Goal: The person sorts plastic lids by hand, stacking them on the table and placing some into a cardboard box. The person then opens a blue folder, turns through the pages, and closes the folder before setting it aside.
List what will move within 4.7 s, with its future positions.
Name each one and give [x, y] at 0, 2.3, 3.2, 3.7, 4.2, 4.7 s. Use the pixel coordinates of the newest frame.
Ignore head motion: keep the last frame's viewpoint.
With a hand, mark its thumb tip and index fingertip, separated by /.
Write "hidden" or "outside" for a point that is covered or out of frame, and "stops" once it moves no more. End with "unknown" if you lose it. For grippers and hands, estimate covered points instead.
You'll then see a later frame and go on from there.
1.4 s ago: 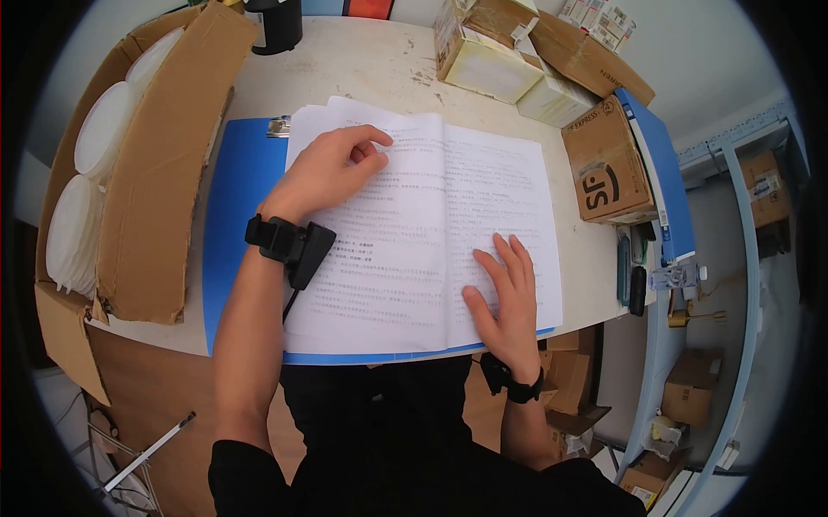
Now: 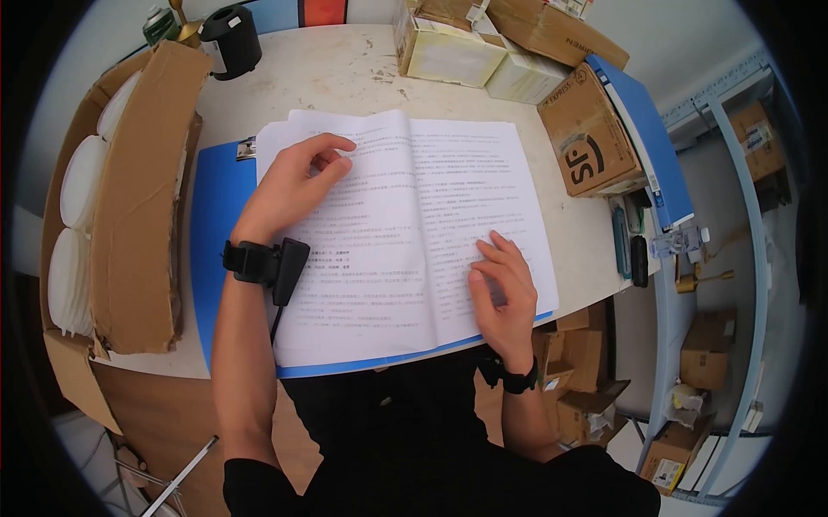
right hand: [474, 274]/[476, 268] [478, 274]/[481, 270] [480, 273]/[482, 268] [480, 273]/[482, 268] [410, 333]/[416, 292] [396, 362]/[387, 314]

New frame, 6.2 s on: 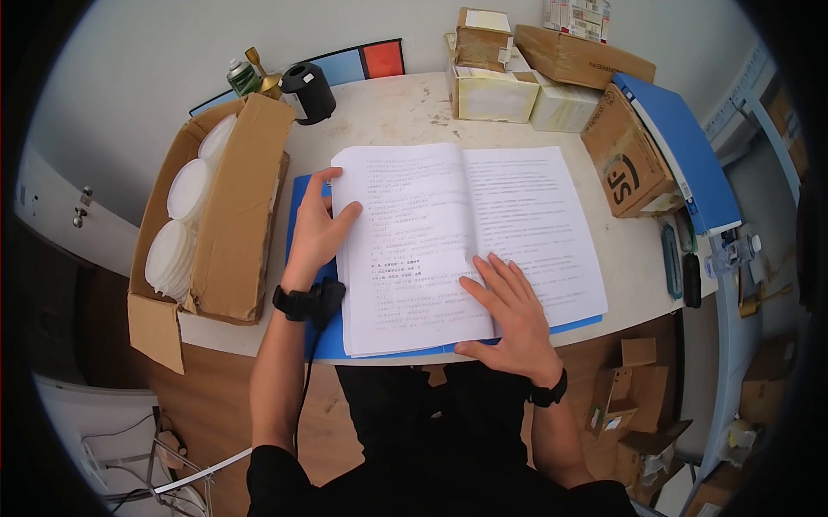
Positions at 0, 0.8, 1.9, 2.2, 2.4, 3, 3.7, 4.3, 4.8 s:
white printed booklet: [471, 243] [482, 228] stops
blue folder with metal clip: [325, 297] [331, 273] [341, 251] stops
left hand: [355, 206]/[339, 175] [364, 219]/[352, 193] [333, 218]/[325, 203] [338, 218]/[331, 204] [360, 206]/[353, 194] [363, 216]/[367, 191] [350, 191]/[353, 183] stops
right hand: [452, 347]/[467, 280] [448, 327]/[463, 272] [473, 317]/[477, 271] [473, 326]/[485, 272] [475, 325]/[490, 274] [590, 283]/[615, 265] [595, 278]/[614, 265] stops

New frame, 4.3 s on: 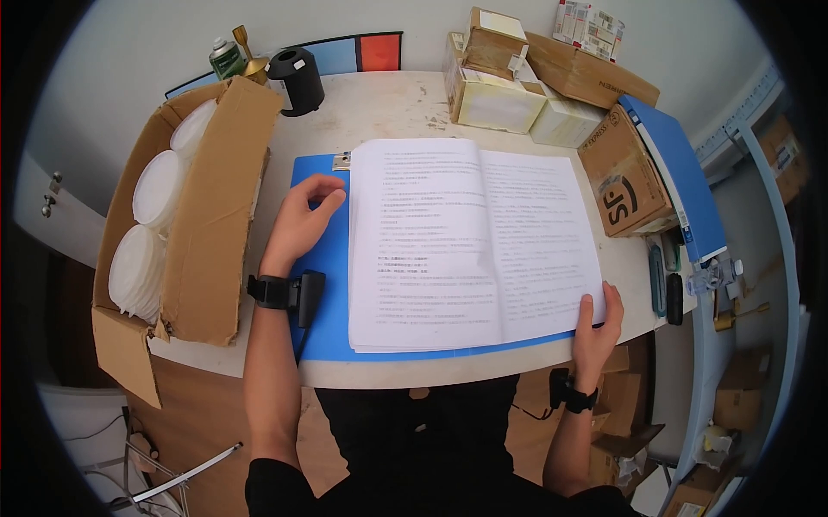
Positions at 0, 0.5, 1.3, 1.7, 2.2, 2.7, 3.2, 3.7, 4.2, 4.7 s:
right hand: [588, 299]/[605, 285] [592, 299]/[605, 287] [594, 301]/[603, 287] [597, 302]/[604, 289] [599, 303]/[605, 290] [597, 303]/[604, 292] [602, 314]/[605, 302] [601, 323]/[606, 307] stops

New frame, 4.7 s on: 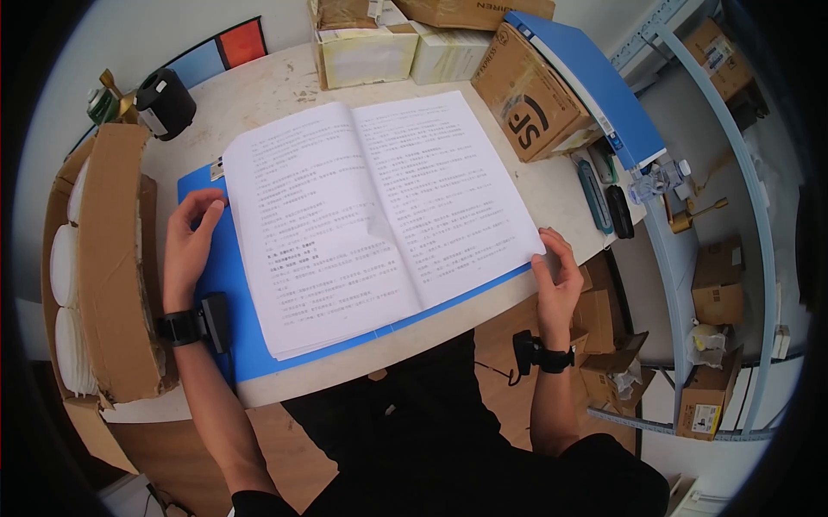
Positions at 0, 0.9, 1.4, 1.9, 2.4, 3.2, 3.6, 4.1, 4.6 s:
right hand: [533, 258]/[539, 238] [396, 321]/[387, 295] [390, 315]/[397, 281] [387, 321]/[384, 294] [379, 291]/[382, 272] [374, 281]/[375, 250] [373, 286]/[371, 255] stops

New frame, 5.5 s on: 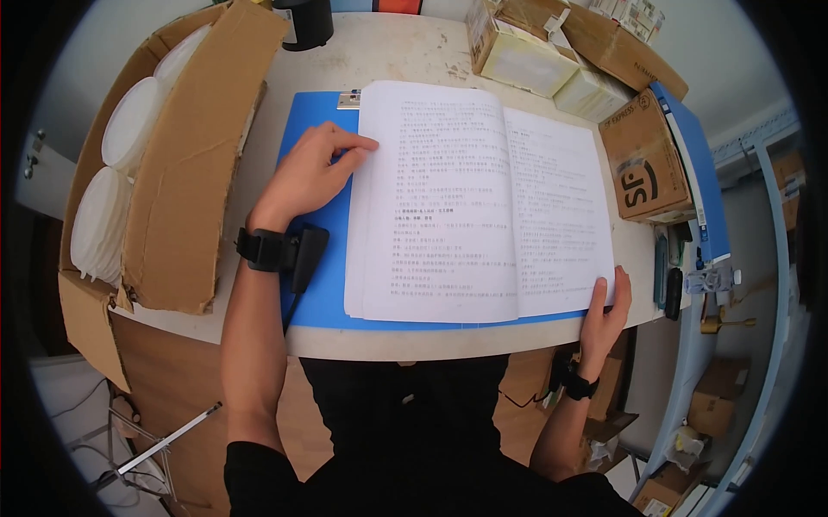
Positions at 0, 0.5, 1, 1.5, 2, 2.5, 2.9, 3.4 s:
right hand: [601, 281]/[616, 269] [602, 282]/[617, 269] [602, 281]/[616, 269] [601, 282]/[615, 270] [600, 284]/[616, 271] [603, 287]/[608, 281] [474, 336]/[474, 323] [434, 355]/[438, 343]

